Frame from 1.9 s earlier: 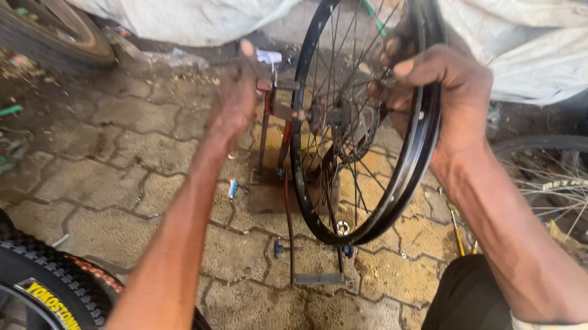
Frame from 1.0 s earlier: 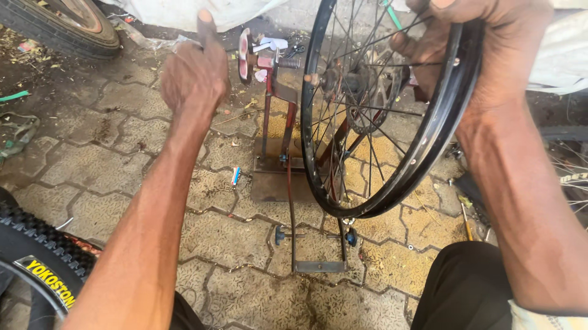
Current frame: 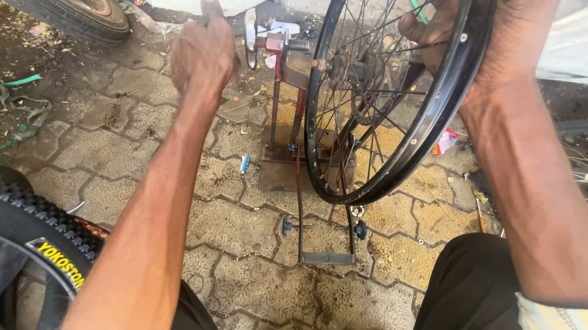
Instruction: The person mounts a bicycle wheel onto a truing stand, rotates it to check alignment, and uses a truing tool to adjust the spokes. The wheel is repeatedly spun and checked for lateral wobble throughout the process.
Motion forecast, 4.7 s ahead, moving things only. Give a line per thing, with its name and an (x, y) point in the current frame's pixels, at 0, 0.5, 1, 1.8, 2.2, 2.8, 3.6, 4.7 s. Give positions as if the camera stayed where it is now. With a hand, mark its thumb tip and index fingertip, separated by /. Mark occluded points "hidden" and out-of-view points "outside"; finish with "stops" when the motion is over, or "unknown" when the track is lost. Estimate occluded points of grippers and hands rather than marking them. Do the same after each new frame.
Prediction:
black spoked bicycle wheel: (390, 73) (397, 70) (403, 67) (395, 65) (394, 61) (387, 61) (371, 66) (347, 72)
metal axle clamp handwheel: (251, 39) (259, 34) (259, 38) (252, 36) (249, 36) (255, 39) hidden (244, 21)
left hand: outside/(220, 52) outside/(250, 60) outside/(233, 56) (215, 8)/(239, 52) outside/(253, 39) (256, 18)/(255, 45) (348, 9)/(344, 15) (355, 5)/(352, 18)
right hand: outside/(466, 7) outside outside outside outside/(471, 15) outside outside (488, 43)/(457, 43)

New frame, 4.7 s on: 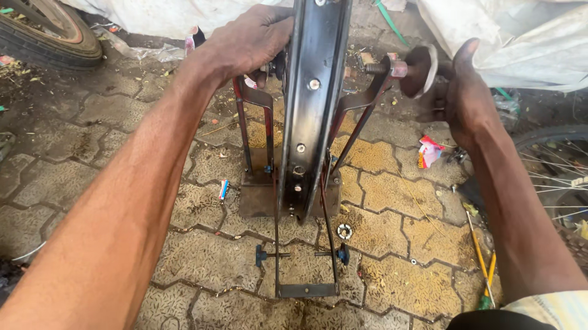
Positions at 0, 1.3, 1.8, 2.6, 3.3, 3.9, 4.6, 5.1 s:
black spoked bicycle wheel: (312, 87) (319, 80) (320, 81) (323, 83) (332, 74) (346, 82) stops
metal axle clamp handwheel: (196, 41) (196, 41) (196, 41) (196, 41) (196, 41) hidden hidden (215, 46)
left hand: (307, 19)/(311, 32) (300, 15)/(305, 19) (302, 15)/(304, 36) (304, 11)/(302, 34) (301, 13)/(297, 35) outside (194, 12)/(197, 20) (215, 39)/(227, 28)
right hand: (448, 51)/(420, 53) (474, 52)/(421, 63) (466, 57)/(433, 56) (475, 53)/(441, 55) (393, 68)/(399, 46) (381, 80)/(395, 85) (368, 78)/(388, 80) (368, 87)/(385, 76)

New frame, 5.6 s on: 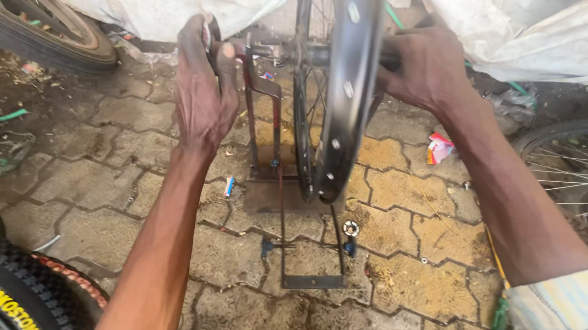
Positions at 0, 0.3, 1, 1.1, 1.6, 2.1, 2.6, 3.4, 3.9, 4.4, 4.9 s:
metal axle clamp handwheel: (210, 41) (213, 50) (218, 48) (212, 52) (214, 34) (215, 44) (220, 40) stops
left hand: (200, 20)/(205, 33) (217, 9)/(227, 38) (203, 6)/(221, 27) (194, 2)/(211, 23) (205, 10)/(217, 28) (202, 17)/(219, 12) (213, 3)/(224, 18) (219, 11)/(226, 18) (209, 8)/(226, 14) (226, 4)/(232, 21) outside/(223, 23)
right hand: (361, 64)/(380, 59) (363, 66)/(394, 62) (357, 67)/(390, 64) (357, 66)/(392, 65) (381, 47)/(395, 53) (365, 66)/(389, 61) (360, 66)/(386, 61) (409, 28)/(395, 35) (409, 25)/(395, 45) (403, 17)/(395, 30) (415, 22)/(404, 20)

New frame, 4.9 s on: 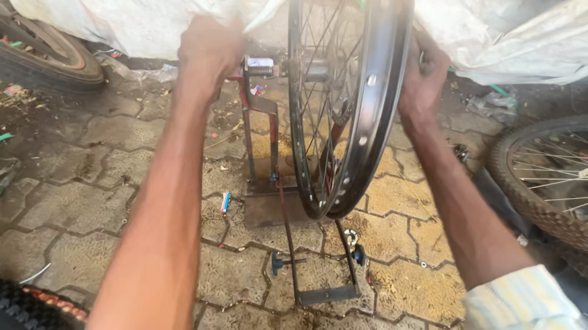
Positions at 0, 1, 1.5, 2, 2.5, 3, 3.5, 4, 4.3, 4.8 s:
metal axle clamp handwheel: (423, 62) (425, 61) (419, 58) (408, 66) (419, 60) (414, 67) (418, 55) hidden hidden hidden
truing stand gauge arm with blue knobs: (322, 261) (322, 261) (322, 261) (322, 261) (322, 261) (322, 261) (322, 261) (322, 261) (322, 261) (327, 277)
left hand: (228, 21)/(227, 48) (230, 29)/(243, 31) (222, 21)/(232, 48) (235, 28)/(234, 51) (219, 22)/(233, 43) (216, 42)/(229, 53) (225, 37)/(230, 56) (219, 40)/(232, 57) (234, 65)/(214, 67) (268, 228)/(276, 220)
right hand: (412, 41)/(401, 39) (400, 28)/(398, 60) (405, 29)/(399, 61) (390, 41)/(381, 61) (400, 29)/(390, 59) (405, 34)/(390, 62) (411, 32)/(414, 35) (412, 42)/(413, 52) stops

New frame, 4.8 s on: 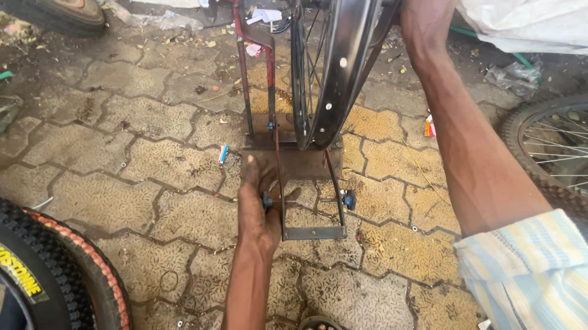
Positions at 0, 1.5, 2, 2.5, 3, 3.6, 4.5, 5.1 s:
truing stand gauge arm with blue knobs: (311, 203) (320, 143) (319, 139) (322, 139) (323, 140) (325, 141) (322, 149) (321, 143)
left hand: (257, 160)/(266, 160) (254, 98)/(266, 94) (256, 92)/(267, 91) (260, 94)/(268, 92) (261, 91)/(269, 93) (265, 93)/(272, 92) (260, 116)/(268, 120) (271, 120)/(277, 126)
right hand: outside (387, 91)/(379, 95) (347, 115)/(345, 120) (347, 125)/(344, 119) (333, 118)/(332, 112) (338, 129)/(337, 123) (350, 175)/(341, 167) (341, 158)/(368, 126)

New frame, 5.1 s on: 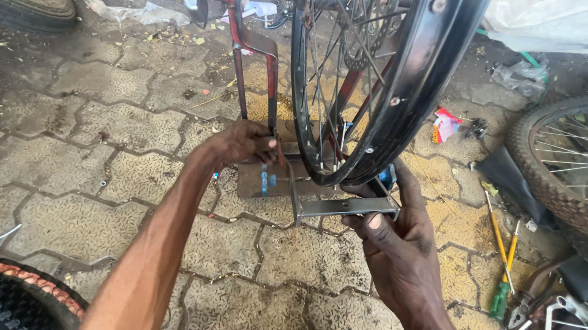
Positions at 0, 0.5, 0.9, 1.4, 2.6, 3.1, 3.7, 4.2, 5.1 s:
left hand: (272, 145)/(278, 151) (263, 143)/(268, 131) (264, 143)/(251, 155) (265, 145)/(265, 133) (257, 137)/(284, 148) (268, 166)/(270, 155) (255, 172)/(252, 158) (264, 189)/(262, 168) (269, 193)/(270, 182)
right hand: (368, 214)/(391, 162) (372, 215)/(390, 163) (372, 217)/(388, 164) (368, 214)/(389, 163) (375, 225)/(391, 167) (375, 229)/(394, 172) (344, 226)/(347, 217) (370, 221)/(359, 211) (366, 223)/(355, 213)

